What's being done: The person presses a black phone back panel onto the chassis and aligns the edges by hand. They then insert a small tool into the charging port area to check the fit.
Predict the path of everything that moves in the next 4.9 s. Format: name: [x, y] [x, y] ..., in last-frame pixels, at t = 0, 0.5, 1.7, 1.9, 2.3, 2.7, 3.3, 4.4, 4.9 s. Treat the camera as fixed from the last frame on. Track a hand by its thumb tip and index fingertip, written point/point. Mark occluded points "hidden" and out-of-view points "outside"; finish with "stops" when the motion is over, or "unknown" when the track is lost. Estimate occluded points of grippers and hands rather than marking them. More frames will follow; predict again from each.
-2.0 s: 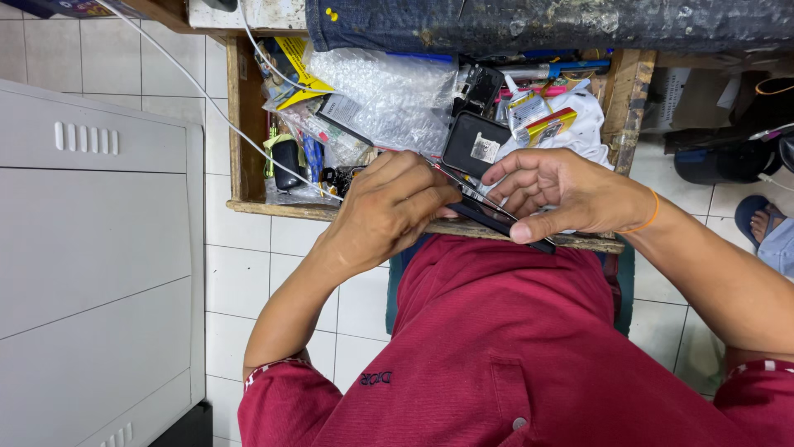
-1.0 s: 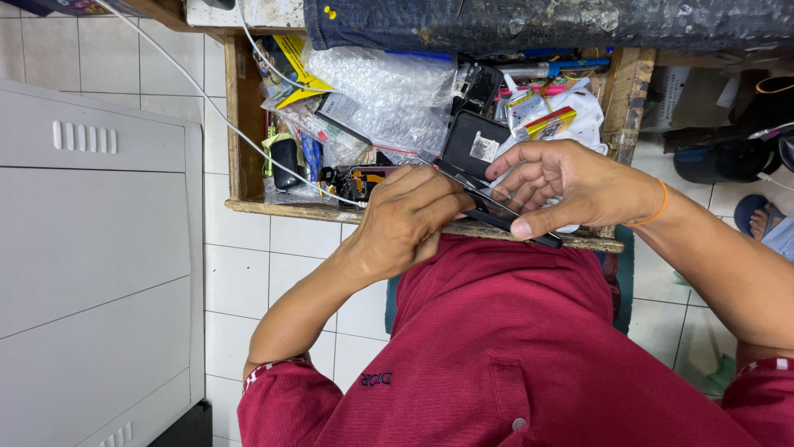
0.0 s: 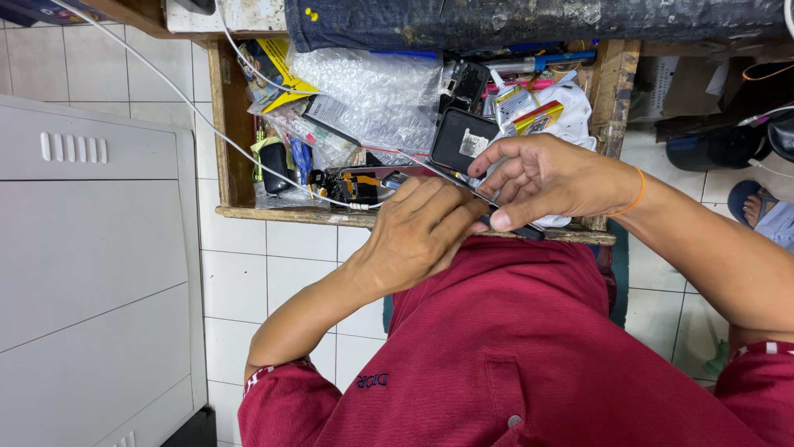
black smartphone with loose panel: [478, 200] [489, 195] [539, 189] [539, 189] [537, 188] [539, 187] [538, 185] [537, 182] [519, 181]
left hand: [473, 228]/[480, 210] [488, 212]/[493, 194] [532, 200]/[531, 184] [531, 200]/[532, 182] [532, 200]/[534, 183] [531, 198]/[532, 183] [530, 199]/[535, 181] [533, 196]/[534, 181] [504, 197]/[491, 176]
right hand: [500, 225]/[471, 179] [511, 209]/[485, 179] [563, 213]/[572, 195] [563, 210]/[574, 194] [567, 208]/[574, 195] [575, 208]/[589, 196] [550, 207]/[553, 189] [549, 204]/[559, 187] [552, 201]/[559, 187]

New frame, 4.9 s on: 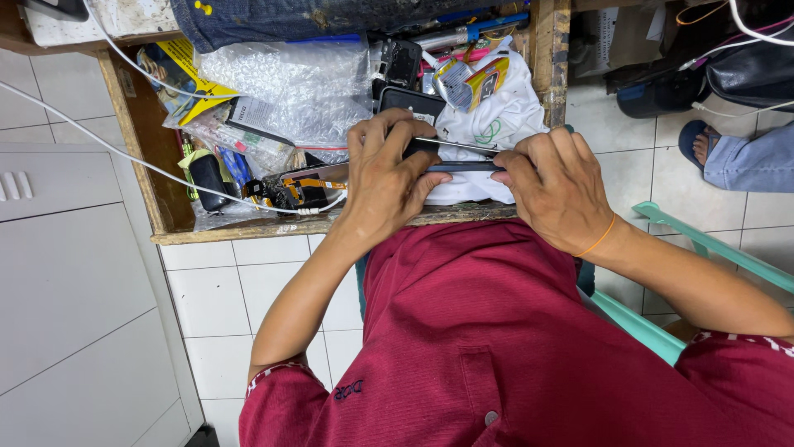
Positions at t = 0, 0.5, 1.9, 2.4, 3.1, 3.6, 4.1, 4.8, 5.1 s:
black smartphone with loose panel: [462, 163] [462, 164] [460, 166] [466, 162] [466, 164] [457, 168] [454, 168] [447, 167] [445, 167]
left hand: [448, 182]/[432, 162] [450, 181]/[436, 168] [454, 183]/[440, 167] [454, 182]/[438, 169] [453, 181]/[436, 166] [454, 189]/[440, 169] [454, 193]/[441, 169] [411, 183]/[399, 160] [402, 174]/[394, 164]
right hand: [498, 178]/[503, 163] [496, 180]/[496, 166] [483, 187]/[494, 165] [498, 193]/[514, 166] [522, 174]/[532, 164] [481, 195]/[481, 168] [466, 190]/[475, 168] [466, 186]/[479, 166] [461, 185]/[479, 168]

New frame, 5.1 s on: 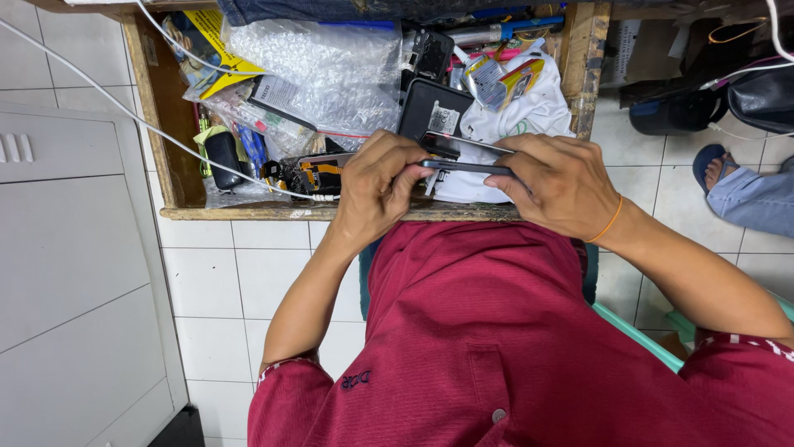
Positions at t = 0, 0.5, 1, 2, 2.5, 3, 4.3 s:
black smartphone with loose panel: [474, 164] [492, 159] [490, 146] [456, 181] [454, 179] [435, 155] [416, 159]
left hand: [431, 167]/[424, 157] [421, 158]/[423, 140] [425, 166]/[416, 131] [446, 221]/[464, 112] [448, 218]/[464, 114] [455, 175]/[415, 96] [396, 145]/[400, 105]
right hand: [487, 184]/[507, 169] [505, 177]/[515, 160] [512, 165]/[511, 160] [493, 181]/[463, 185] [505, 148]/[456, 169] [488, 196]/[498, 164] [490, 227]/[489, 199]

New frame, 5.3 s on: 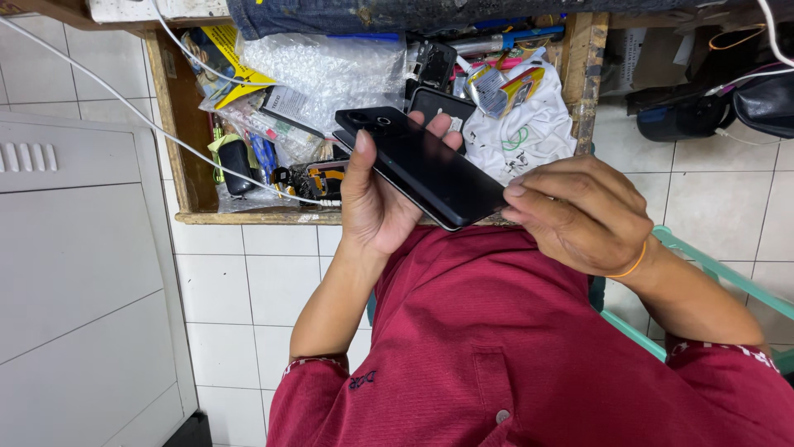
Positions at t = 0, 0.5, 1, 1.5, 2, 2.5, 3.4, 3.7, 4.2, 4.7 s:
black smartphone with loose panel: [421, 168] [426, 177] [400, 202] [403, 210] [384, 205] [387, 207] [400, 217] [411, 221] [395, 246] [426, 273]
left hand: [360, 137]/[417, 118] [355, 150]/[431, 116] [365, 257]/[410, 123] [372, 278]/[410, 140] [344, 265]/[386, 132] [351, 276]/[388, 141] [364, 288]/[411, 161] [382, 293]/[418, 165] [364, 307]/[409, 197] [381, 306]/[433, 157]
right hand: [502, 202]/[512, 191] [504, 215]/[518, 203] [491, 240]/[488, 221] [493, 226]/[488, 225] [498, 240]/[477, 222] [494, 233]/[482, 223] [483, 229]/[469, 215] [478, 220]/[476, 221] [475, 248]/[457, 206] [475, 261]/[450, 171]

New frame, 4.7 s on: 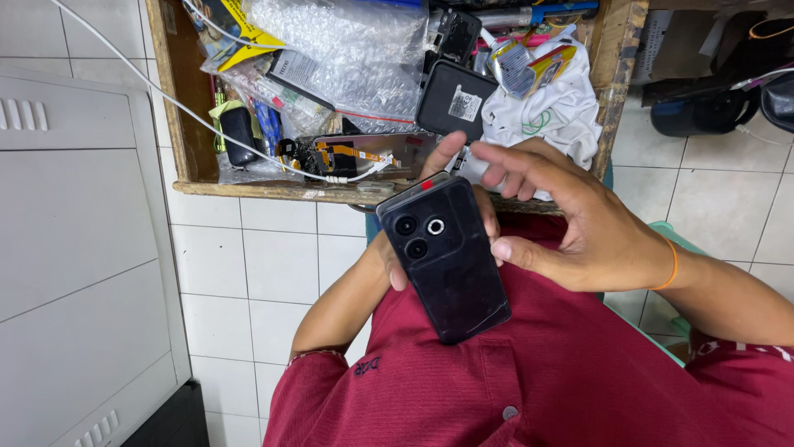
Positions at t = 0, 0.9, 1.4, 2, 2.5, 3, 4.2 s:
black smartphone with loose panel: [444, 258] [456, 259] [460, 259] [460, 257] [457, 254] [461, 259] [447, 236]
left hand: [395, 290]/[459, 136] [404, 295]/[500, 234] [410, 295]/[505, 234] [410, 291]/[503, 233] [403, 291]/[498, 238] [411, 310]/[503, 252] [395, 274]/[480, 172]
right hand: [498, 248]/[479, 151] [505, 242]/[476, 182] [505, 245]/[481, 183] [503, 246]/[481, 180] [512, 282]/[489, 166] [513, 289]/[492, 175] [514, 278]/[505, 147]

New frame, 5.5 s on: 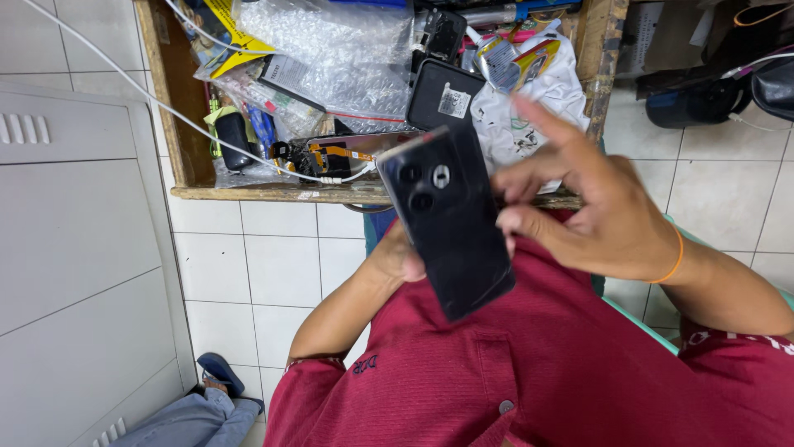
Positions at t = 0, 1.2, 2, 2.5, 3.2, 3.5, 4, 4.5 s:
black smartphone with loose panel: [447, 223] [411, 150] [409, 145] [400, 157] [395, 177] [400, 189] [453, 250] [464, 257]
left hand: [406, 272]/[479, 187] [413, 166]/[432, 111] [343, 141]/[432, 115] [330, 186]/[447, 116] [374, 267]/[443, 124] [350, 255]/[455, 150] [402, 295]/[501, 233] [420, 298]/[503, 235]
right hand: [504, 219]/[526, 100] [467, 257]/[471, 194] [484, 230]/[498, 206] [492, 259]/[507, 203] [490, 219]/[490, 186] [506, 216]/[494, 163] [504, 201]/[484, 176] [507, 209]/[496, 194]

